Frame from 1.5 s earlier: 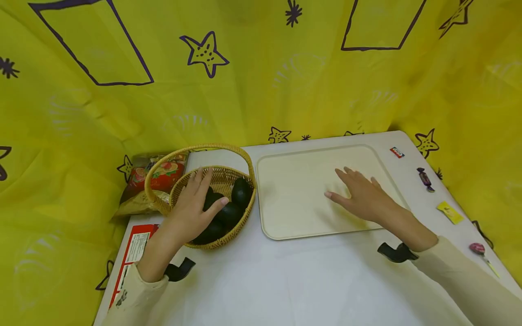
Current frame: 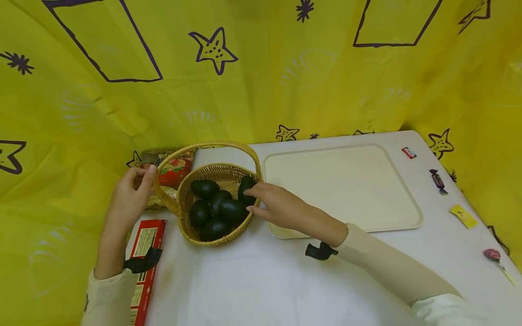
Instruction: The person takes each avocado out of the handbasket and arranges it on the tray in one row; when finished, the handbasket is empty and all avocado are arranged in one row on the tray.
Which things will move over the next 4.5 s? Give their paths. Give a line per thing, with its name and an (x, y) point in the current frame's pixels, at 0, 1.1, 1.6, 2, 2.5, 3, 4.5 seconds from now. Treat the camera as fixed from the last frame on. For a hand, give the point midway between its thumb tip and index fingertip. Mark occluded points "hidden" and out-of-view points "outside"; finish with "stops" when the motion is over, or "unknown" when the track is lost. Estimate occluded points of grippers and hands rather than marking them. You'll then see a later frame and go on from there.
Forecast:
right hand: (250, 202) (234, 210) (233, 210) (232, 210) (232, 212) (234, 214) (247, 205)

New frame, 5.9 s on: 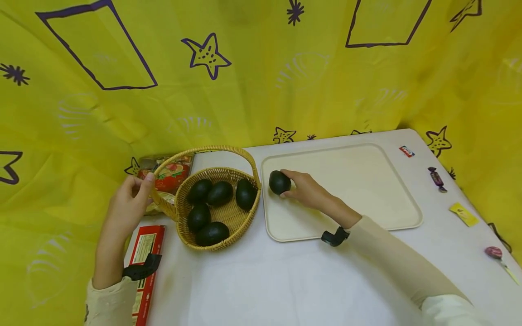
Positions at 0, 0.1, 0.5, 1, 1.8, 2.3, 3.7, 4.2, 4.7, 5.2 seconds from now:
dark green avocado: (280, 182) (278, 184) (274, 188) stops
dark green avocado: (245, 194) (245, 194) (245, 194) (245, 194) (242, 197) hidden (235, 196) (235, 196) (235, 195) (260, 194)
right hand: (284, 183) (283, 185) (279, 189) (277, 192) (245, 200) (243, 198) (242, 204) (242, 204) (239, 196) (267, 195)

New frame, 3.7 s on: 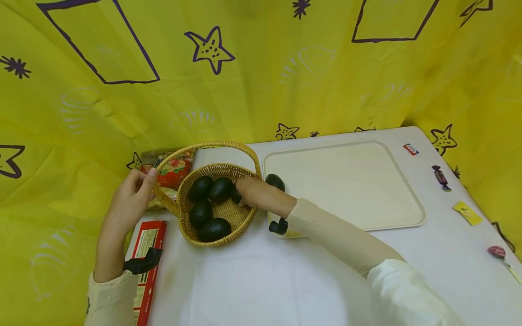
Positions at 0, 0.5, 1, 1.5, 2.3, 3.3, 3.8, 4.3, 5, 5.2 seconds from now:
dark green avocado: (238, 193) (238, 193) (239, 191) (263, 190) (300, 181) (298, 183) (305, 182) (305, 182) (295, 183) (296, 183)
right hand: (244, 201) (244, 201) (241, 193) (270, 192) (306, 182) (303, 184) (308, 183) (313, 183) (304, 184) (305, 183)

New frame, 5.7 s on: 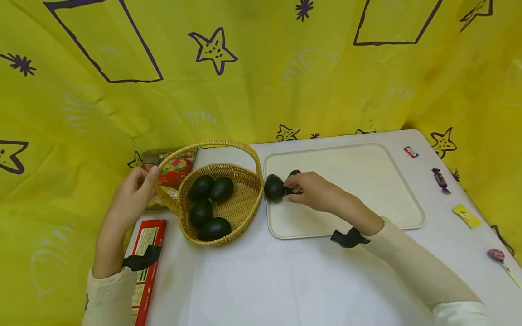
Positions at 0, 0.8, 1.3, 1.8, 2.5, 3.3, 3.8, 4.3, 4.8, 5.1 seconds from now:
right hand: (288, 194) (220, 200) (217, 188) (226, 193) (225, 200) (226, 198) (226, 201) (226, 199) (224, 194) (225, 193)

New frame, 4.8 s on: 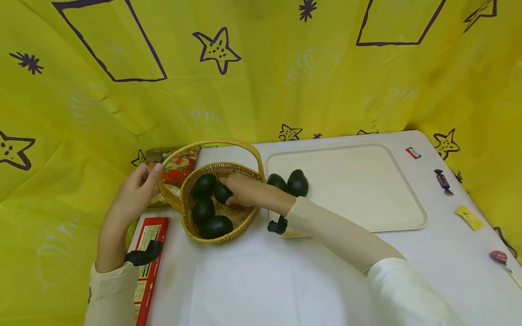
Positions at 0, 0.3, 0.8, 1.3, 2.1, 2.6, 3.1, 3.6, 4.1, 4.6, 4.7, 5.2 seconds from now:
dark green avocado: (223, 192) (223, 193) (242, 195) (280, 185) (322, 174) (323, 182) stops
right hand: (226, 193) (227, 192) (247, 195) (285, 185) (326, 175) (327, 181) (325, 184) (328, 182) (324, 177) (278, 193) (267, 196) (235, 206)

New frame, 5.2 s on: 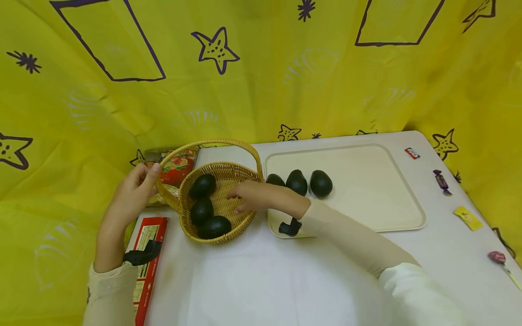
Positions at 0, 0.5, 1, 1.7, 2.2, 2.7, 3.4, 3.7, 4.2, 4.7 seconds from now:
dark green avocado: (214, 227) (212, 227) (214, 226) (226, 200) (226, 200) (227, 200) (229, 195) (228, 192) (250, 192) (304, 186)
right hand: (234, 206) (218, 224) (219, 224) (229, 200) (231, 203) (231, 202) (231, 195) (232, 191) (257, 192) (312, 187)

